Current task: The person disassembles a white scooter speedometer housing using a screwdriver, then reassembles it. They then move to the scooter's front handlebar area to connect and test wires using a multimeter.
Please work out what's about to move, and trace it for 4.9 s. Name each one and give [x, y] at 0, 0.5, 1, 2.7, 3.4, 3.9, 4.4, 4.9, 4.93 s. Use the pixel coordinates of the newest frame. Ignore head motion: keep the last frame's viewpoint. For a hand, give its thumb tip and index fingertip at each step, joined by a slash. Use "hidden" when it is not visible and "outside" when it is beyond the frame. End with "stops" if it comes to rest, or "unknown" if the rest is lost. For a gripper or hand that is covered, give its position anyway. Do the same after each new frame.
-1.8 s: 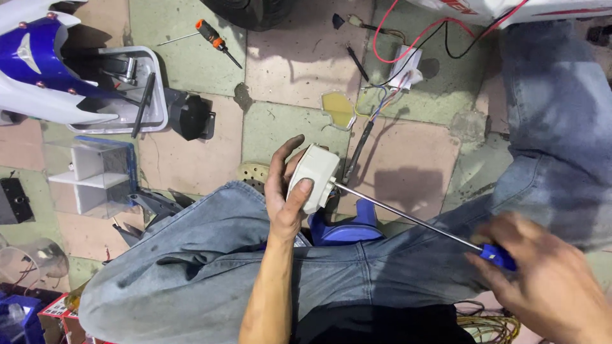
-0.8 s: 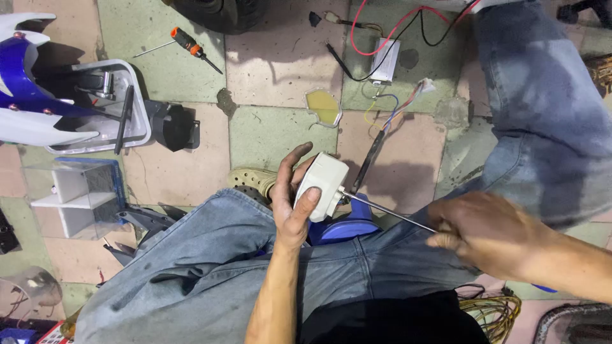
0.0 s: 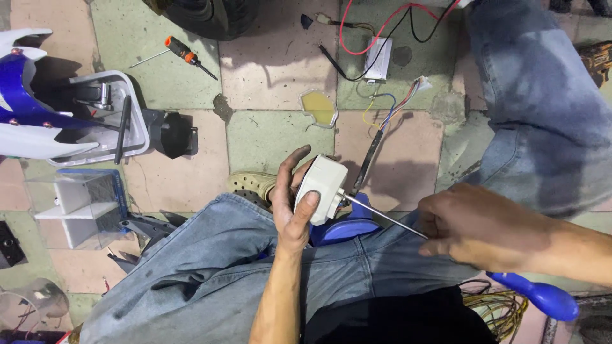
white speedometer housing: [321, 189] [330, 190] [334, 192] [297, 175] [294, 169] [304, 167] [311, 179] [332, 180] [335, 179]
long blue-handled screwdriver: [456, 251] [480, 250] hidden hidden [382, 160] [393, 149] stops
left hand: [314, 198]/[304, 149] [323, 202]/[312, 150] [329, 208]/[313, 152] [272, 183]/[274, 145] [265, 169]/[271, 134] [280, 168]/[279, 133] [288, 188]/[283, 140] [336, 217]/[298, 139] [342, 219]/[300, 140]
right hand: [421, 251]/[439, 240] [390, 236]/[399, 216] [356, 203]/[349, 198] unknown

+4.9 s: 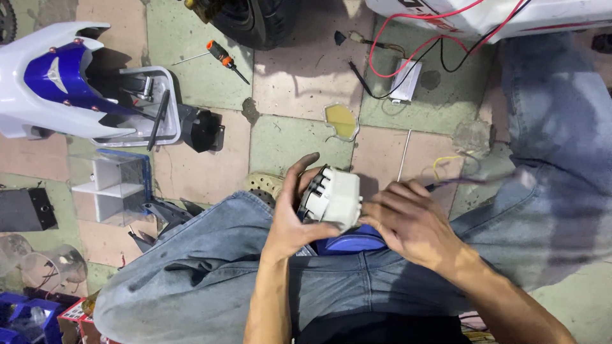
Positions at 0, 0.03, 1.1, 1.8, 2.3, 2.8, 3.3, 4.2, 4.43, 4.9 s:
white speedometer housing: [339, 199] [342, 198] [371, 196] [372, 205] [378, 222] [384, 243] [383, 238] [371, 227] [372, 228] [364, 232]
blue speedometer dial with circuit board and cable: [312, 194] [314, 194] [303, 191] [287, 193] [282, 192] [299, 192] [295, 193] [279, 195] [278, 194] [276, 187]
left hand: [337, 235]/[313, 156] [343, 237]/[315, 157] [291, 179]/[292, 165] [287, 207]/[267, 167] [278, 196]/[263, 169] [280, 186]/[285, 169] [277, 189]/[282, 168] [277, 225]/[261, 175] [284, 223]/[257, 173] [289, 219]/[251, 170]
right hand: [363, 216]/[364, 211] [365, 214]/[367, 205] [356, 238]/[377, 165] [362, 245]/[381, 170] [375, 268]/[387, 186] [381, 292]/[390, 199] [381, 285]/[389, 196] [365, 265]/[375, 187] [366, 265]/[375, 187] [360, 269]/[366, 192]

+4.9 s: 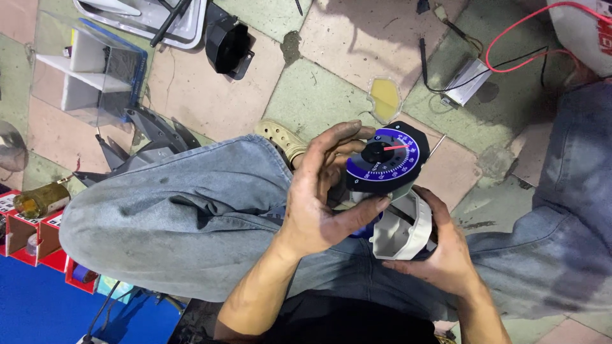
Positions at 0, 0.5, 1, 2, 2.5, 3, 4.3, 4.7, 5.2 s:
white speedometer housing: [403, 229] [403, 230] [404, 232] [402, 233] [402, 235] [412, 243] [416, 238] [418, 238] [416, 232]
blue speedometer dial with circuit board and cable: [384, 160] [378, 154] [382, 153] [389, 156] [396, 159] [372, 145] [375, 143] [375, 143] [385, 155]
left hand: [386, 203]/[356, 127] [382, 198]/[346, 124] [383, 198]/[346, 124] [385, 209]/[352, 128] [390, 210]/[361, 130] [346, 150]/[345, 126] [342, 144]/[346, 122] [342, 144]/[345, 123] [354, 168]/[349, 121]
right hand: [387, 264]/[419, 189] [387, 273]/[415, 193] [388, 275]/[416, 193] [388, 274]/[415, 192] [388, 274]/[419, 193] [401, 294]/[428, 201] [407, 290]/[432, 198] [407, 291]/[434, 198] [401, 280]/[435, 194]

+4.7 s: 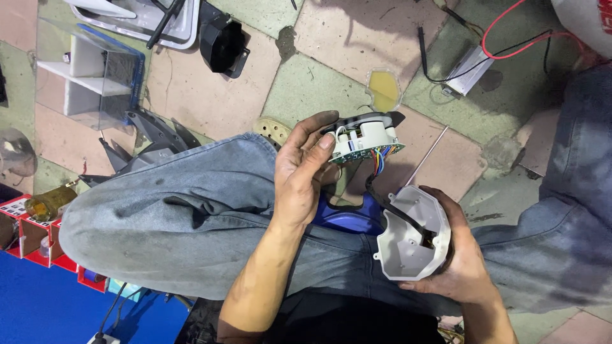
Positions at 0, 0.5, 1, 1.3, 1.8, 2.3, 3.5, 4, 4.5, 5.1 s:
white speedometer housing: [414, 233] [413, 227] [409, 221] [418, 214] [435, 201] [425, 202] [435, 255] [407, 165] [367, 94] [343, 71]
blue speedometer dial with circuit board and cable: [364, 137] [373, 149] [386, 160] [417, 179] [433, 187] [407, 199] [437, 271] [440, 177] hidden hidden
left hand: [330, 139]/[334, 118] [341, 163]/[336, 116] [352, 181]/[350, 125] [384, 224]/[383, 153] [410, 231]/[413, 158] [414, 241]/[411, 176] outside/[478, 334] [424, 203]/[411, 162] [371, 103]/[367, 95] [340, 63]/[352, 51]
right hand: [404, 287]/[431, 192] [398, 275]/[432, 187] [394, 264]/[435, 179] [394, 246]/[441, 177] [393, 231]/[473, 168] [389, 224]/[453, 174] [433, 264]/[455, 226] [476, 339]/[513, 297] [437, 309]/[459, 269] [517, 95]/outside

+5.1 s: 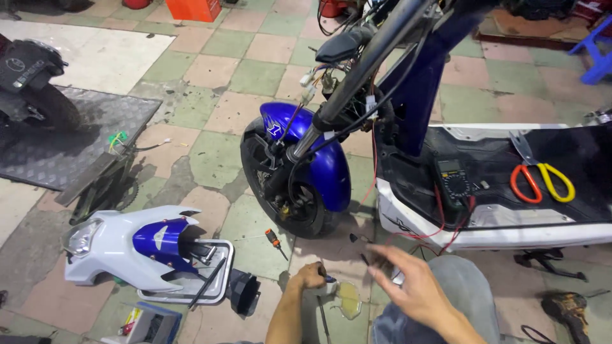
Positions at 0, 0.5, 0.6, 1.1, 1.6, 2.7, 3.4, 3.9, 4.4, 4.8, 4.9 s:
thin red wire: [372, 177] [372, 177] [369, 165] [375, 166] [377, 163] [376, 166] [373, 163] [384, 157] [386, 169] [357, 170] [350, 162]
left hand: [320, 283]/[325, 275] [334, 265]/[324, 255] [339, 265]/[326, 252] [383, 208]/[378, 194] [353, 188]/[346, 181] [362, 200]/[358, 209] [324, 187]/[324, 185] [288, 177]/[288, 176] [254, 154]/[252, 156] [272, 183]/[266, 166] [269, 183]/[271, 167]
right hand: [370, 272]/[367, 247] [371, 187]/[361, 169] [370, 186]/[360, 172] [375, 186]/[365, 172] [370, 190]/[363, 185] [379, 197]/[375, 196] [411, 165]/[406, 165] [401, 163]/[397, 161] [397, 169]/[395, 169] [336, 188]/[336, 180] [316, 183]/[316, 172]

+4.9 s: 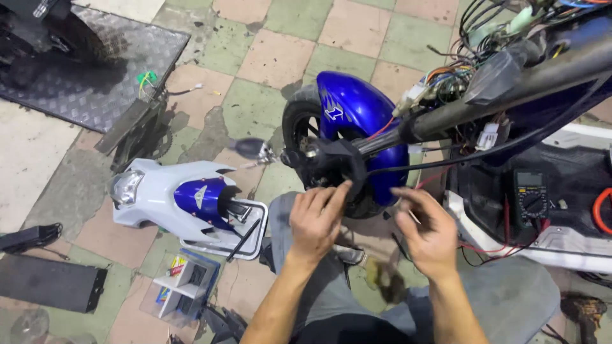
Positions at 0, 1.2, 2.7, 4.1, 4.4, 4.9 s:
thin red wire: [430, 179] hidden [513, 191] [502, 216] [507, 218] [514, 221]
left hand: [341, 201]/[347, 185] [313, 175]/[297, 160] [529, 82]/[520, 45] [462, 45]/[464, 44] [449, 42]/[452, 52] [440, 48]/[444, 46]
right hand: [398, 213]/[396, 195] [382, 213]/[390, 188] [586, 196]/[578, 192] [563, 209]/[562, 210] [556, 205]/[554, 210] [551, 207]/[547, 207]

